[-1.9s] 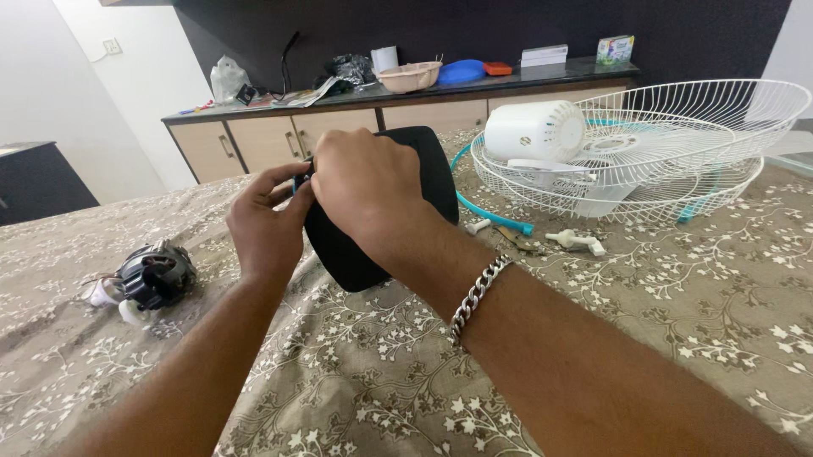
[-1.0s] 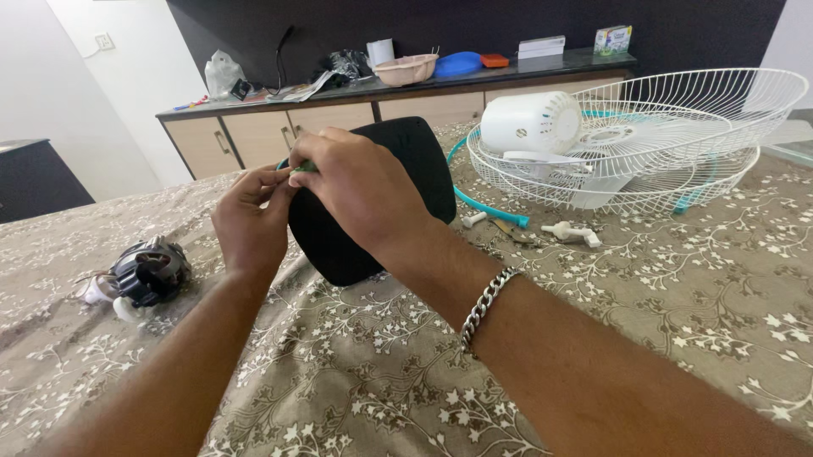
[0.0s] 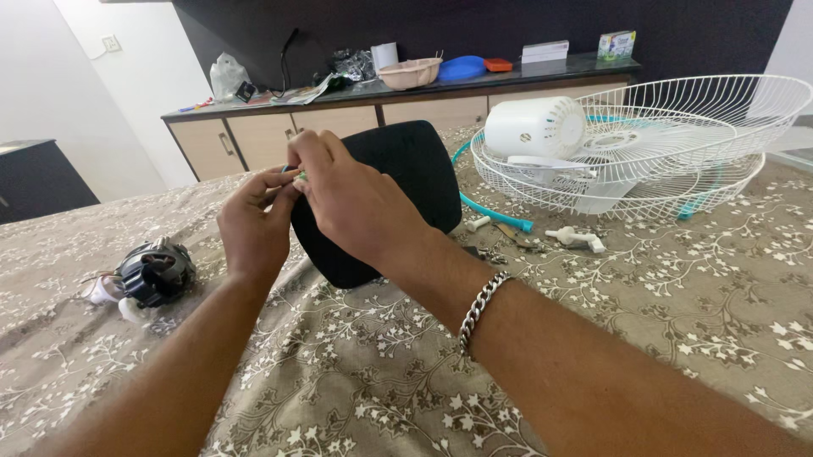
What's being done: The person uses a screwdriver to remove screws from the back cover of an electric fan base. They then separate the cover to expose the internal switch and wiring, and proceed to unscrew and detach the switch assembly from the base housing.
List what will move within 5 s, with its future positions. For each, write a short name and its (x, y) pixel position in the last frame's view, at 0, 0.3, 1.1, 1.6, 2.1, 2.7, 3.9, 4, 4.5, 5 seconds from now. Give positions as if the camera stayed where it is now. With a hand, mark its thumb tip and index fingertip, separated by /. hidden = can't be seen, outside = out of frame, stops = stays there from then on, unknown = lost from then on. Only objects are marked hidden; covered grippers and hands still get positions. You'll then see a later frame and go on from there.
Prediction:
green screwdriver: (302, 179) (297, 183) hidden hidden (318, 189) (300, 197) (292, 212) (297, 207) hidden hidden
black base cover: (377, 203) (374, 200) (378, 201) (385, 197) (376, 201) (371, 203) (355, 221) stops
left hand: (293, 189)/(294, 177) (291, 189)/(290, 178) (292, 190)/(292, 177) (306, 203)/(299, 179) (309, 219)/(287, 186) (296, 225)/(275, 200) (279, 227)/(269, 213) (280, 219)/(271, 211) (280, 221)/(255, 197) (275, 215)/(273, 207)
right hand: (304, 183)/(307, 161) (300, 171)/(335, 193) (302, 174)/(308, 172) (289, 171)/(312, 156) (294, 184)/(325, 182) (277, 196)/(306, 186) (276, 214)/(301, 195) (282, 197)/(312, 201) (270, 211)/(312, 207) (254, 217)/(271, 200)

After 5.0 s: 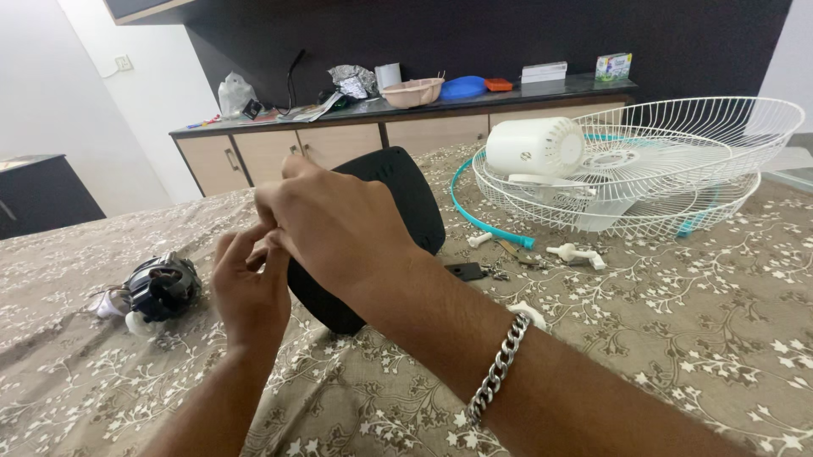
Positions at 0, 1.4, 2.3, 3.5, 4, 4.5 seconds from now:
green screwdriver: hidden hidden hidden (314, 194) (315, 194) (341, 189)
black base cover: (358, 235) (382, 223) stops
left hand: (283, 232)/(280, 224) (302, 203)/(307, 195) (299, 205)/(299, 191) (307, 210)/(295, 191) (308, 211)/(298, 192) (307, 204)/(302, 192)
right hand: (264, 236)/(280, 219) (285, 202)/(302, 175) (288, 215)/(262, 193) (310, 203)/(297, 170) (323, 202)/(296, 167) (320, 198)/(339, 184)

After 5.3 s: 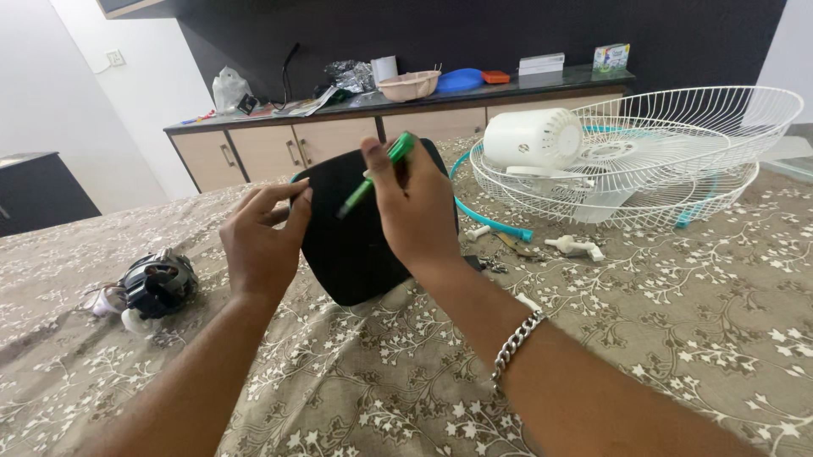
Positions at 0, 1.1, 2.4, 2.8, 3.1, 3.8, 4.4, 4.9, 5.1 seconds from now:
green screwdriver: (375, 175) (434, 236) (415, 245) (433, 259) (468, 258) (484, 211) (443, 211) (446, 199) (443, 199)
black base cover: (373, 221) (367, 219) (364, 216) (364, 216) (364, 216) (317, 230) (334, 223) (347, 225) (345, 229)
left hand: (309, 195)/(305, 181) (301, 193)/(298, 178) (394, 251)/(376, 214) (419, 278)/(402, 241) (357, 250)/(283, 215) (252, 242)/(214, 227) (270, 211)/(235, 220) (290, 203)/(253, 223) (288, 204)/(258, 221)
right hand: (369, 144)/(380, 171) (433, 250)/(434, 239) (392, 278)/(395, 273) (414, 279)/(426, 288) (449, 276)/(457, 270) (464, 212)/(454, 229) (417, 225)/(428, 218) (402, 209)/(434, 214) (401, 207)/(435, 204)

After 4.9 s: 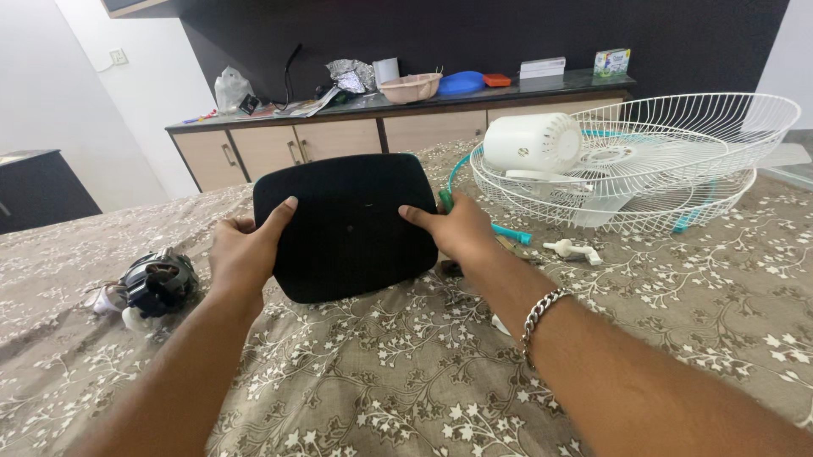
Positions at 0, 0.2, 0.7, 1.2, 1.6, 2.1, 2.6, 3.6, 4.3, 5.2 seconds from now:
green screwdriver: (446, 202) (443, 202) (452, 212) (471, 238) (484, 256) hidden hidden hidden hidden hidden
black base cover: (347, 227) (345, 231) (347, 237) (342, 274) (322, 333) (354, 383) stops
left hand: (290, 204)/(253, 224) (288, 205)/(259, 222) (293, 205)/(247, 216) (265, 262)/(269, 247) (187, 368)/(260, 314) (329, 298)/(325, 290) (396, 300)/(362, 300) (373, 297)/(349, 300) (374, 289)/(351, 300) (367, 279)/(343, 288)
right hand: (401, 212)/(434, 217) (400, 210)/(434, 207) (405, 217)/(430, 216) (465, 192)/(456, 215) (487, 274)/(473, 253) (448, 312)/(437, 278) (452, 299)/(449, 289) (450, 308)/(442, 297) (463, 315)/(455, 292) (450, 321)/(436, 310)

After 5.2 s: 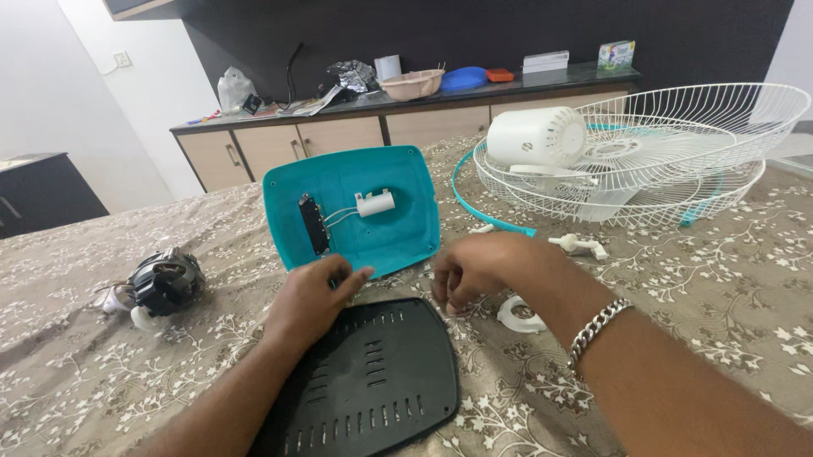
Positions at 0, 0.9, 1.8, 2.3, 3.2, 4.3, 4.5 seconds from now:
left hand: (371, 272)/(347, 282) (316, 241)/(320, 275) (365, 276)/(351, 285) (364, 277)/(349, 288) (365, 275)/(350, 289) (366, 286)/(349, 294) (371, 288)/(351, 296)
right hand: (455, 314)/(441, 302) (450, 291)/(454, 282) (406, 295)/(403, 286) (475, 315)/(467, 286) (467, 294)/(470, 283) (433, 369)/(411, 288) (428, 375)/(409, 294)

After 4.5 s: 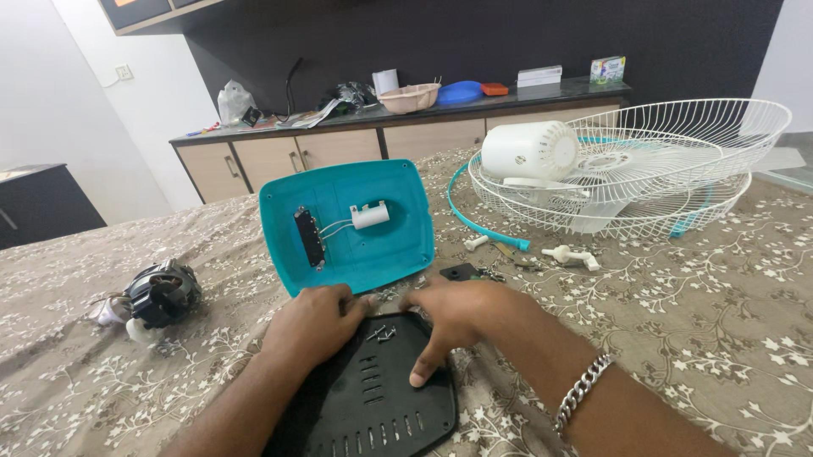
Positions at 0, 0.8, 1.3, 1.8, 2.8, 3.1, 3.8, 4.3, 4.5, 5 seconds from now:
green screwdriver: hidden (499, 292) (499, 292) (483, 271) (446, 224) (404, 229) (362, 273) (364, 292) stops
black base cover: (363, 391) (322, 395) (225, 411) (138, 428) (133, 421) stops
teal fan base housing: (347, 227) (347, 227) (347, 227) (347, 227) (347, 227) (367, 230) (369, 228) (365, 232) stops
left hand: (368, 301)/(348, 309) (335, 307)/(312, 328) (253, 325)/(240, 347) (118, 383)/(92, 420) (298, 241)/(292, 241) (313, 249)/(308, 248) (354, 285)/(303, 224) (348, 294)/(335, 257) (349, 292)/(332, 258) (345, 293)/(329, 263)
right hand: (424, 389)/(405, 307) (374, 382)/(368, 310) (361, 365)/(367, 320) (392, 328)/(393, 289) (440, 221)/(448, 219) (416, 227)/(417, 235) (375, 278)/(361, 277) (369, 295)/(368, 299) (371, 291)/(367, 305) (371, 297)/(370, 307)

